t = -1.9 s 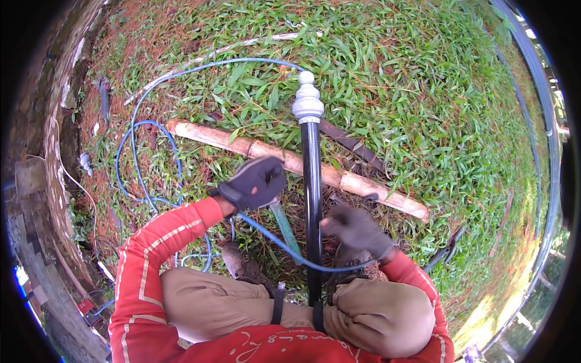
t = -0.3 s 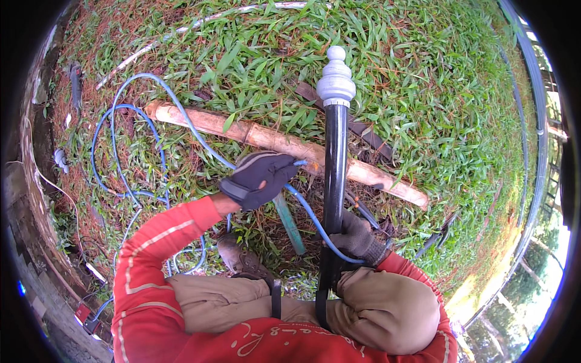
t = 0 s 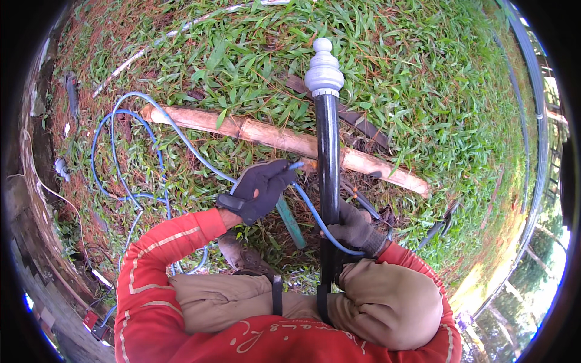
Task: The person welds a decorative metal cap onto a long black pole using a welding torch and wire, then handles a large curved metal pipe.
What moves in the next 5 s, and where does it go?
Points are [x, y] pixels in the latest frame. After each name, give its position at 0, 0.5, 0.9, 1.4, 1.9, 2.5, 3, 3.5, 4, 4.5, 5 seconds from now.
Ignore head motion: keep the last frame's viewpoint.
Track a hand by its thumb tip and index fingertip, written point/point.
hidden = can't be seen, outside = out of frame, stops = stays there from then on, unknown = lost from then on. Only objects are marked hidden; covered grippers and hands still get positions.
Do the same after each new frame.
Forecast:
black metal pole with silver decorative cap: [329, 168] [325, 167] [328, 169] [326, 174] [326, 182] [322, 177] [316, 175] [323, 177] stops
welding electrode holder with rod: [440, 224] [440, 224] [440, 224] [440, 224] [440, 224] [443, 224] [442, 219] [456, 212] [411, 182] [401, 179] [395, 174]
blue welding ground cable: [174, 125] [173, 137] [173, 132] [169, 127] [155, 114] stops
left hand: [293, 175]/[293, 171] [295, 156]/[301, 155] [298, 166]/[296, 176] [291, 165]/[285, 167] [285, 130]/[265, 127] [340, 55]/[327, 63] [318, 53]/[318, 59] [324, 66]/[324, 67] stops
right hand: [324, 229]/[319, 207] [327, 229]/[327, 206] [326, 229]/[325, 209] [321, 222]/[319, 200] [326, 223]/[321, 203] [431, 235]/[438, 237] [384, 275]/[388, 272] [383, 275]/[387, 272] [398, 218]/[402, 210] [397, 215]/[404, 201] [398, 210]/[406, 186]

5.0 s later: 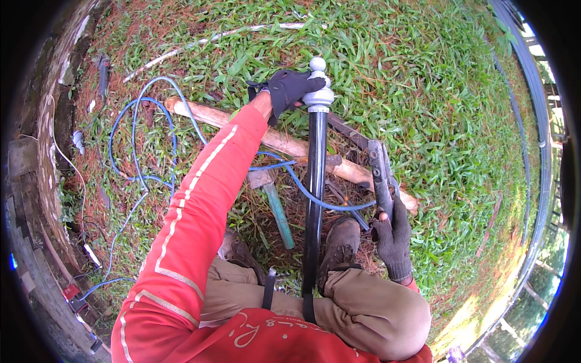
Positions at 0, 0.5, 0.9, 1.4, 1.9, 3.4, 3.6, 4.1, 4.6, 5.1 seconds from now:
welding electrode holder with rod: [383, 183] [385, 179] [384, 184] [377, 181] [380, 183] [374, 180] stops
left hand: [325, 79]/[322, 85] [324, 79]/[320, 87] [325, 82]/[320, 87] [320, 81]/[316, 86] [325, 80]/[321, 87] [326, 77]/[324, 84] [328, 78]/[326, 85] [325, 80]/[321, 87] [326, 82]/[315, 91] [321, 81]/[309, 91]

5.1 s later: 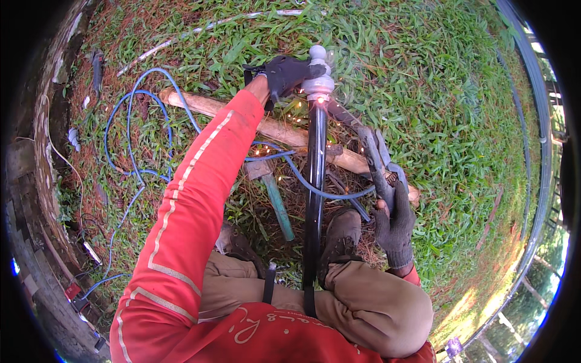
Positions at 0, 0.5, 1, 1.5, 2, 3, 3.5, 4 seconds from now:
left hand: [325, 69]/[312, 79] [332, 70]/[326, 74] [332, 70]/[327, 73] [326, 68]/[326, 74] [335, 71]/[332, 77] [332, 66]/[326, 76] [330, 68]/[324, 77] [329, 73]/[319, 82]

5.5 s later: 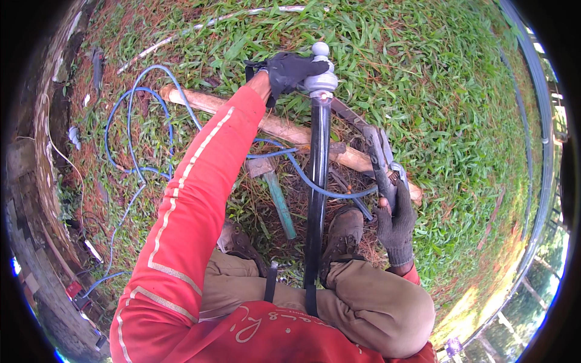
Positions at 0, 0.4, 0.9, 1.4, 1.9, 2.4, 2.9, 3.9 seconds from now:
welding electrode holder with rod: [383, 167] [386, 169] [382, 168] [374, 169] [374, 138] [369, 130] [368, 130] [393, 162]
right hand: [381, 199]/[397, 178] [381, 199]/[397, 178] [379, 199]/[396, 177] [375, 199]/[390, 179] [381, 175]/[391, 149] [374, 167]/[372, 153] [376, 166]/[375, 150] [385, 197]/[405, 174]

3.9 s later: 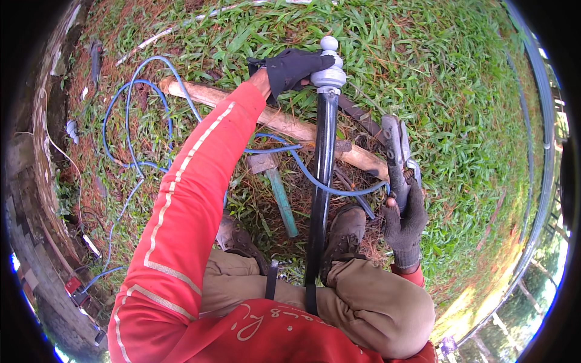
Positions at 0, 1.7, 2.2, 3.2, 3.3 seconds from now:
welding electrode holder with rod: [398, 162] [391, 159] [384, 159] [390, 159] [389, 159]
left hand: [332, 59]/[328, 70] [330, 57]/[310, 73] [329, 60]/[312, 73] stops

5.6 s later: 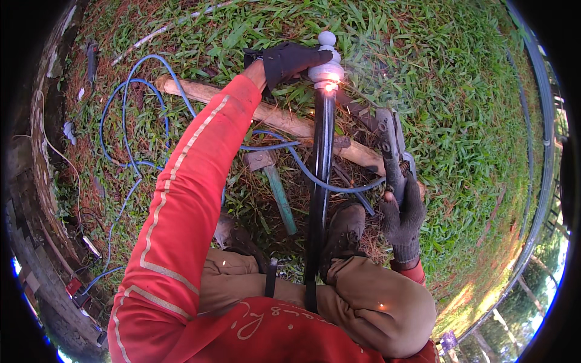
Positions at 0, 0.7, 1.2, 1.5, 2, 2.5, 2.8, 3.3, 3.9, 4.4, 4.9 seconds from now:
left hand: [333, 54]/[315, 70] [331, 55]/[314, 69] [329, 55]/[322, 67] [330, 54]/[323, 67] [331, 53]/[328, 63] [329, 56]/[324, 66] stops
right hand: [387, 193]/[407, 170] [386, 194]/[402, 172] [385, 195]/[401, 172] [385, 194]/[400, 171] [381, 193]/[400, 171] [380, 190]/[395, 173] [386, 193]/[401, 172] [381, 193]/[397, 174] [381, 193]/[397, 172] [381, 192]/[395, 171] [389, 188]/[383, 179]

